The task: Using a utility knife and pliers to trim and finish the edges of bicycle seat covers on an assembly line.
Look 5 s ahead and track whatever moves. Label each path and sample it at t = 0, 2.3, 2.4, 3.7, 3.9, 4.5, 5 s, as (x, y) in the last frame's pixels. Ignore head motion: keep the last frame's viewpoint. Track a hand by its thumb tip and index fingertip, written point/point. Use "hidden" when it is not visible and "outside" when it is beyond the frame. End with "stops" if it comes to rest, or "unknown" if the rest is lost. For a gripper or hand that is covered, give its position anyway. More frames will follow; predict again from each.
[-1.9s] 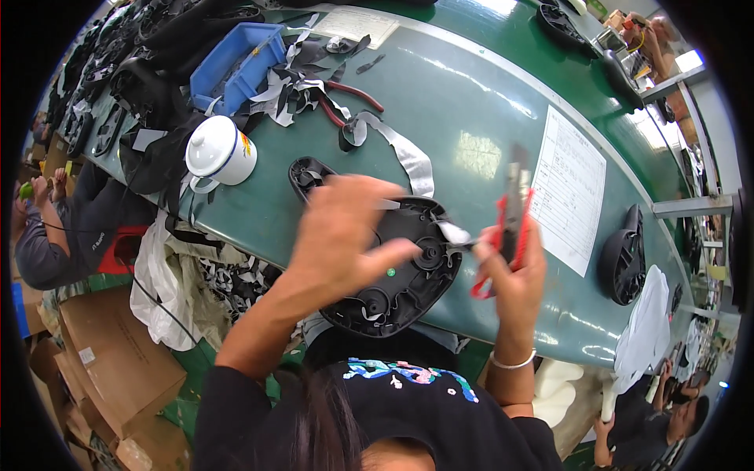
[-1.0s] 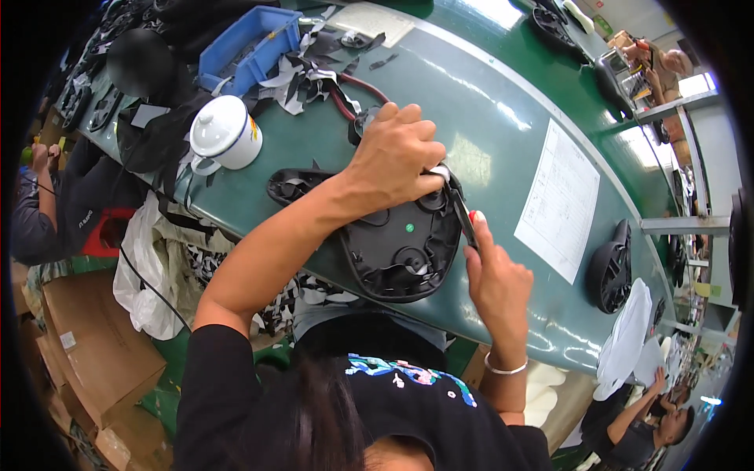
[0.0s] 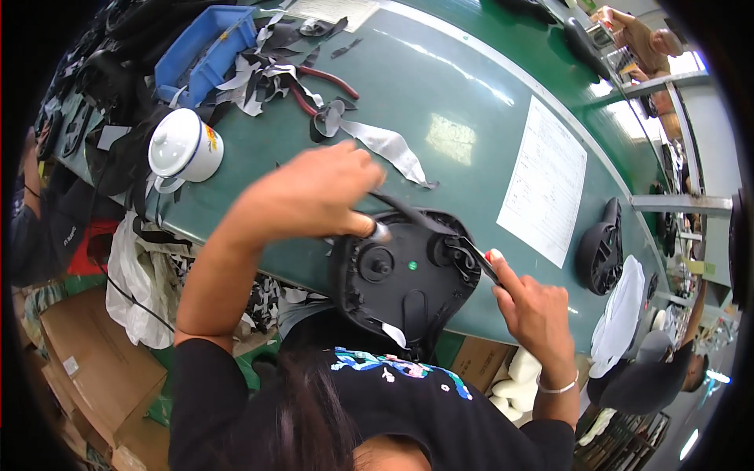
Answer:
red utility knife: (485, 264) (540, 37) (543, 36) (551, 184) (512, 213) (454, 259) (456, 208)
black bicycle seat: hidden (461, 45) (462, 53) (455, 121) (429, 187) (372, 215) (358, 241)
left hand: (362, 211)/(368, 183) (411, 74)/(362, 47) (415, 77)/(368, 50) (414, 101)/(409, 65) (409, 141)/(404, 120) (376, 159)/(366, 152) (323, 204)/(315, 191)
right hand: (499, 292)/(493, 252) (529, 38)/(521, 25) (532, 34)/(526, 24) (544, 177)/(549, 160) (506, 214)/(507, 200) (451, 284)/(460, 246) (453, 234)/(480, 188)

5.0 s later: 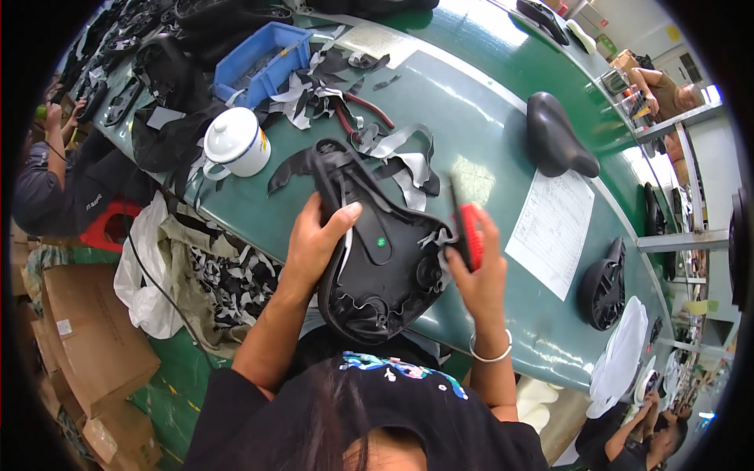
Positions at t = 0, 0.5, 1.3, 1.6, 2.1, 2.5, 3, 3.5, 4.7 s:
red utility knife: (467, 230) (495, 260) (460, 278) (472, 225) (480, 265) (479, 297) (544, 256) (562, 183) (458, 299)
black bicycle seat: (377, 253) (385, 260) (387, 235) (412, 269) (403, 277) (399, 274) (396, 253) (482, 4) hidden
black bicycle seat: (555, 139) (555, 139) (555, 139) (555, 139) (555, 139) (555, 139) (555, 139) (559, 140) (385, 230)
black and white trim strip: (441, 238) (445, 222) (412, 175) (393, 230) (419, 213) (408, 211) hidden hidden hidden
left hand: (352, 212)/(345, 203) (437, 232)/(423, 230) (413, 126)/(404, 145) (351, 203)/(385, 216) (386, 222)/(374, 196) (377, 71)/(378, 114) (409, 180)/(396, 169) (397, 292)/(376, 285) (374, 184)/(367, 179)
right hand: (462, 253)/(488, 213) (481, 275)/(497, 234) (466, 290)/(471, 254) (492, 237)/(475, 210) (489, 288)/(483, 251) (477, 315)/(483, 277) (519, 255)/(537, 240) (567, 168)/(577, 171) (451, 311)/(471, 273)

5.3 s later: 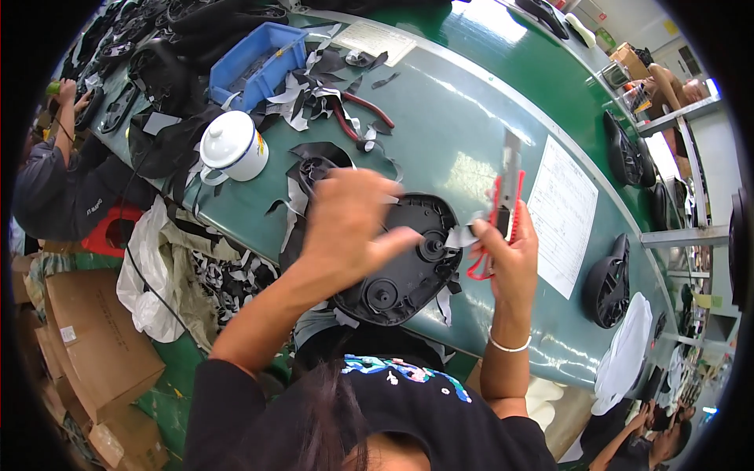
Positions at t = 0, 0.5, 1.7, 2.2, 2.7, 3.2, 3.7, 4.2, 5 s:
red utility knife: (504, 212) (466, 263) (487, 274) (478, 257) (456, 331) (499, 208) (477, 330) (582, 184) (502, 224)
black bicycle seat: (389, 257) (386, 254) (403, 270) (403, 270) (403, 270) (412, 235) (405, 238) (445, 111) outside
black bicycle seat: (622, 151) (622, 151) (622, 151) (622, 151) (622, 151) (622, 151) (622, 151) (622, 151) (539, 99)
black and white trim strip: (461, 235) (415, 196) (294, 187) (438, 223) (202, 136) hidden hidden hidden hidden
left hand: (394, 229)/(380, 193) (426, 192)/(416, 207) (149, 107)/(164, 127) (459, 185)/(444, 208) (177, 95)/(230, 103) (433, 256)/(441, 220) (386, 185)/(371, 185) (392, 96)/(389, 114) (453, 102)/(454, 115)
right hand: (477, 224)/(488, 199) (465, 292)/(468, 250) (502, 299)/(494, 258) (489, 283)/(481, 244) (454, 353)/(468, 322) (479, 228)/(512, 197) (480, 342)/(484, 305) (565, 178)/(572, 168) (488, 223)/(488, 207)

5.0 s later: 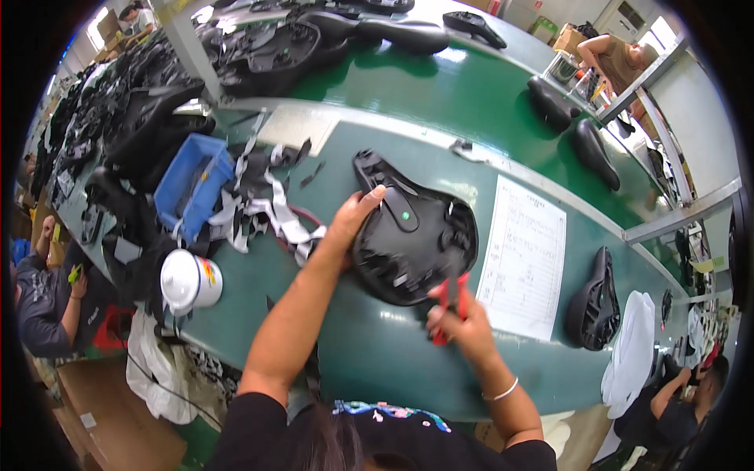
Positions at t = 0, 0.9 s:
red utility knife: (451, 300) (429, 382)
black bicycle seat: (412, 235) (299, 390)
left hand: (375, 193)/(385, 197) (318, 308)/(312, 295)
right hand: (436, 304)/(436, 286) (430, 394)/(436, 359)

